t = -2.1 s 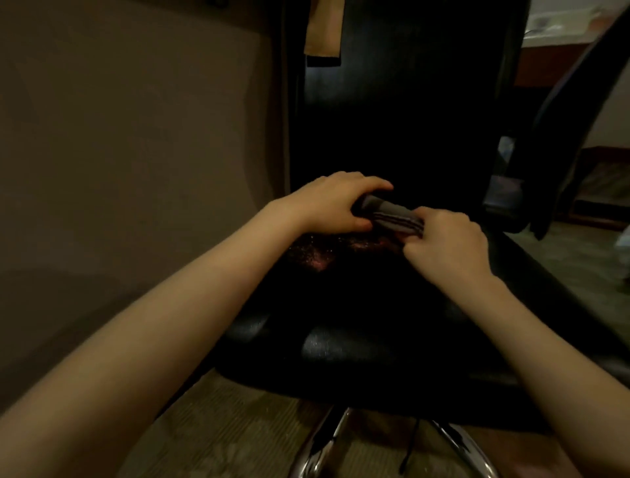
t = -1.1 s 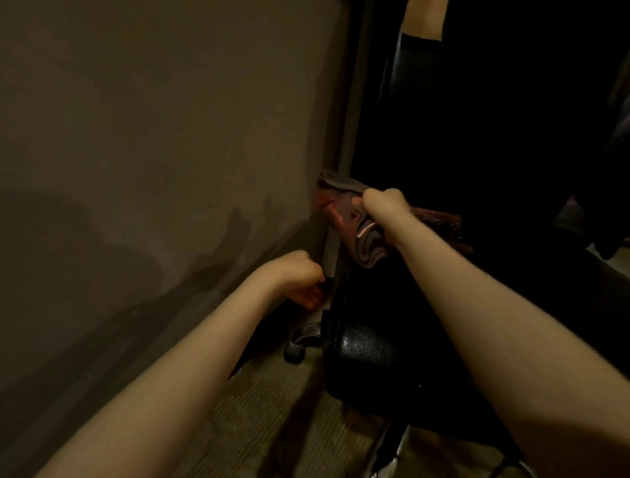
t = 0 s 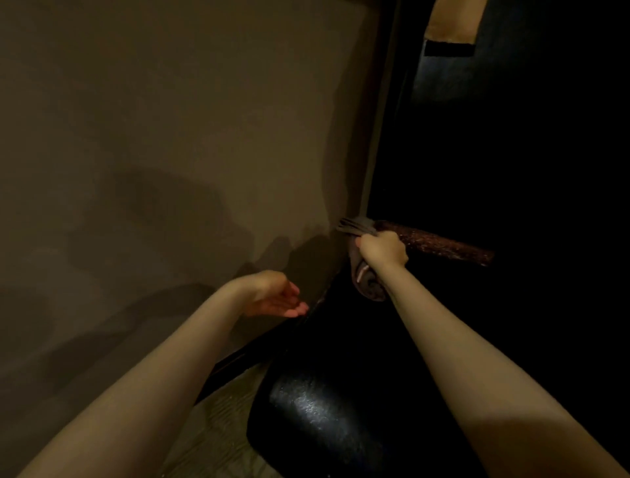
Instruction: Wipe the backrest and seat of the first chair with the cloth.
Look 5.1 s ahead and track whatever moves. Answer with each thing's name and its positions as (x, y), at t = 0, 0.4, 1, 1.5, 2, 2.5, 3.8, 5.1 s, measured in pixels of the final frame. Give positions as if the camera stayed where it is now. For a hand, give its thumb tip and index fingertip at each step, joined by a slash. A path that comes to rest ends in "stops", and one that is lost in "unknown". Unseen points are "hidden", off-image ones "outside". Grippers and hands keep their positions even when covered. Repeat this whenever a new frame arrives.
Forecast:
gray cleaning cloth: (361, 256) (350, 245) (292, 257) (510, 244) (476, 251) (373, 231) (321, 211) (271, 277)
left hand: (285, 296)/(297, 296) (289, 224)/(285, 209) (264, 212)/(252, 201) (383, 252)/(368, 233) (357, 258)/(353, 249) (330, 257)/(342, 250) (288, 263)/(294, 267) (220, 263)/(226, 273)
right hand: (363, 237)/(370, 242) (350, 227)/(355, 230) (295, 238)/(298, 241) (521, 243)/(528, 240) (471, 234)/(486, 236) (367, 205)/(372, 205) (325, 197)/(328, 202) (278, 265)/(281, 269)

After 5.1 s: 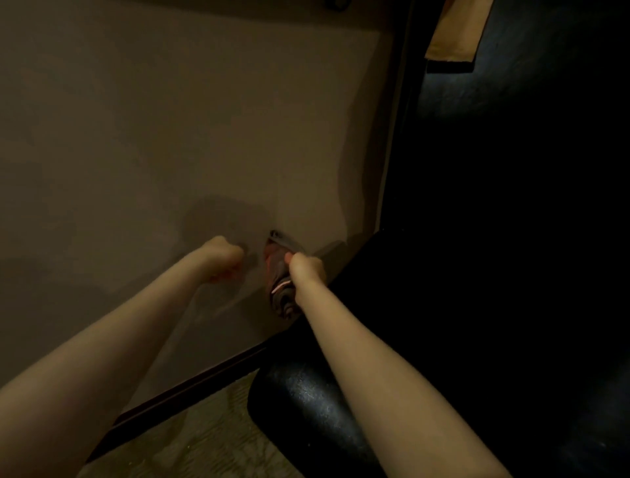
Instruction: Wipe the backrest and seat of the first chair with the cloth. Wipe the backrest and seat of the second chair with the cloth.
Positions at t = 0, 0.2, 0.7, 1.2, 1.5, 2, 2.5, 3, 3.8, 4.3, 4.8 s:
gray cleaning cloth: (281, 273) (298, 253) (321, 256) (617, 183) outside hidden hidden outside outside outside outside
black leather swivel chair: (492, 271) (492, 271) (492, 271) (492, 271) (492, 271) (492, 271) (492, 271) (492, 271) (494, 180) (620, 164) outside
left hand: (237, 258)/(241, 266) (250, 238)/(255, 243) (291, 199)/(292, 195) outside outside unknown
right hand: (286, 262)/(290, 266) (301, 241)/(304, 245) (319, 234)/(322, 245) (625, 121)/(610, 186) outside unknown

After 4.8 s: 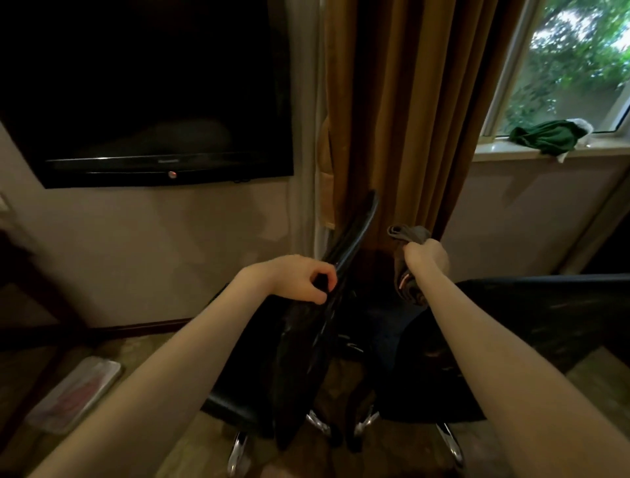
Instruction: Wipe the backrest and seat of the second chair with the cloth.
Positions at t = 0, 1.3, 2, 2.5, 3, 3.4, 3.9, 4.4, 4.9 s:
gray cleaning cloth: (406, 261) (329, 380) (338, 422) (341, 434) (353, 422) (343, 433) (332, 419) (343, 416) (377, 306)
black leather swivel chair: (300, 330) (267, 382) (270, 420) (270, 420) (270, 420) (270, 420) (270, 420) (270, 420) (276, 406)
left hand: (324, 299)/(333, 291) (296, 376)/(283, 343) (332, 414)/(340, 413) (307, 435)/(313, 426) (334, 435)/(336, 433) (321, 417)/(358, 423) (296, 419)/(330, 400) (322, 389)/(336, 381) (312, 326)/(294, 304)
right hand: (415, 247)/(412, 253) (332, 375)/(339, 351) (341, 428)/(345, 383) (357, 397)/(348, 404) (367, 394)/(355, 386) (335, 408)/(326, 396) (333, 391)/(326, 382) (348, 411)/(333, 409) (369, 315)/(408, 282)

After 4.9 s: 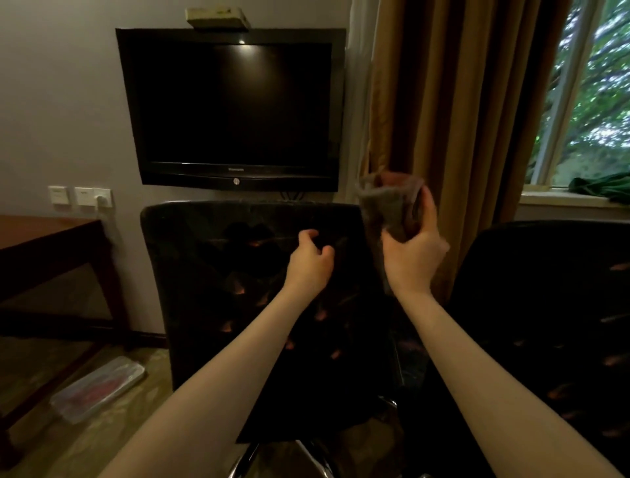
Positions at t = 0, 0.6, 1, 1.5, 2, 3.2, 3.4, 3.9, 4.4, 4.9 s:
gray cleaning cloth: (391, 212) (318, 225) (308, 266) (256, 181) (248, 208) (195, 169) (228, 203) (160, 222) (201, 286) (231, 325)
black leather swivel chair: (281, 320) (282, 310) (280, 311) (279, 315) (269, 309) (268, 310) (268, 306) (269, 295) (281, 302) (281, 302)
left hand: (328, 243)/(314, 227) (249, 219)/(248, 190) (241, 219)/(245, 191) (202, 222)/(197, 189) (176, 233)/(182, 189) (150, 245)/(136, 209) (142, 244)/(141, 212) (136, 241)/(122, 224) (162, 310)/(172, 283) (200, 341)/(211, 318)
right hand: (383, 220)/(422, 185) (307, 246)/(301, 226) (304, 302)/(283, 278) (261, 199)/(252, 175) (228, 221)/(226, 200) (201, 190)/(189, 163) (215, 220)/(204, 190) (140, 236)/(131, 222) (186, 302)/(172, 293) (229, 354)/(205, 333)

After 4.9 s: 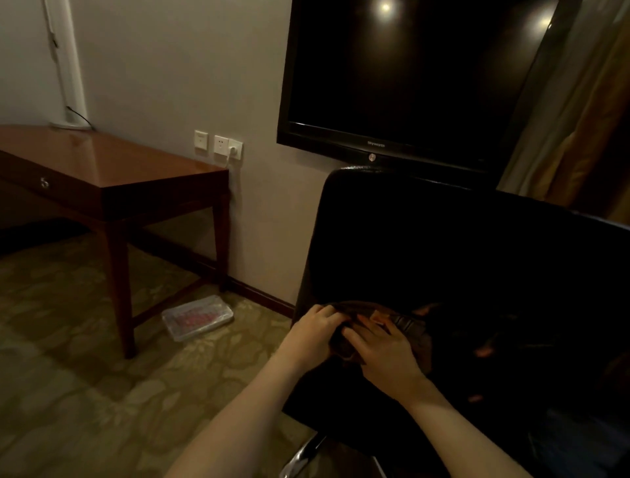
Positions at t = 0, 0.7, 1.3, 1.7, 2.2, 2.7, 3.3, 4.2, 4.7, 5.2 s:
gray cleaning cloth: (374, 330) (431, 257) (398, 353) (430, 373) (562, 289) (474, 363) (507, 375) (474, 395) outside outside
left hand: (337, 337)/(352, 315) (382, 259)/(403, 237) (358, 355)/(383, 340) (409, 371)/(422, 351) (529, 286)/(537, 278) (425, 365)/(465, 353) (468, 368)/(490, 360) (467, 376)/(478, 367) outside outside
right hand: (362, 361)/(346, 330) (422, 273)/(409, 257) (400, 371)/(380, 349) (435, 406)/(422, 359) (568, 311)/(550, 286) (466, 374)/(457, 359) (510, 385)/(500, 361) (468, 427)/(463, 376) outside outside

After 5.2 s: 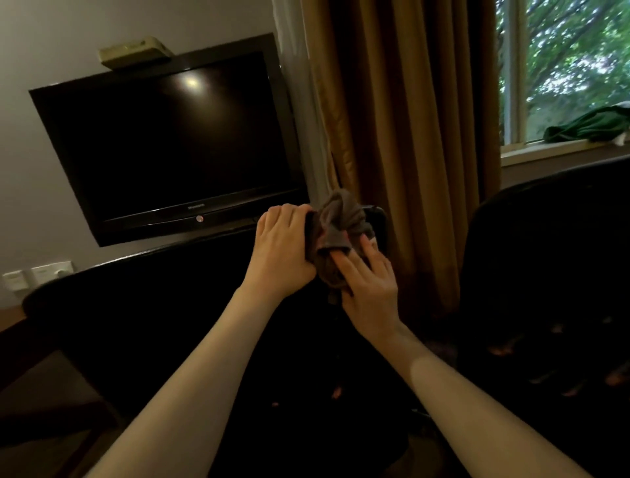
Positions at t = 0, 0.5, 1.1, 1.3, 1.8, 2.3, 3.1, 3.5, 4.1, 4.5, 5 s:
gray cleaning cloth: (340, 237) (333, 356) (318, 266) (336, 297) (348, 340) (310, 336) (324, 390) (323, 409) (373, 370) (384, 359) (355, 442)
black leather swivel chair: (251, 350) (244, 377) (242, 381) (236, 377) (236, 366) (269, 328) stops
left hand: (322, 249)/(309, 205) (264, 277)/(266, 221) (286, 283)/(268, 212) (288, 282)/(267, 227) (281, 283)/(272, 230) (308, 380)/(285, 339) (321, 417)/(311, 383) (318, 430)/(313, 399) (372, 385)/(360, 355) (381, 395)/(385, 372) outside/(355, 440)
right hand: (340, 261)/(333, 242) (328, 373)/(314, 374) (339, 265)/(323, 255) (326, 309)/(324, 307) (354, 365)/(326, 347) (310, 341)/(295, 333) (326, 407)/(314, 394) (331, 434)/(313, 411) (374, 388)/(363, 362) (397, 370)/(390, 347) outside/(352, 430)

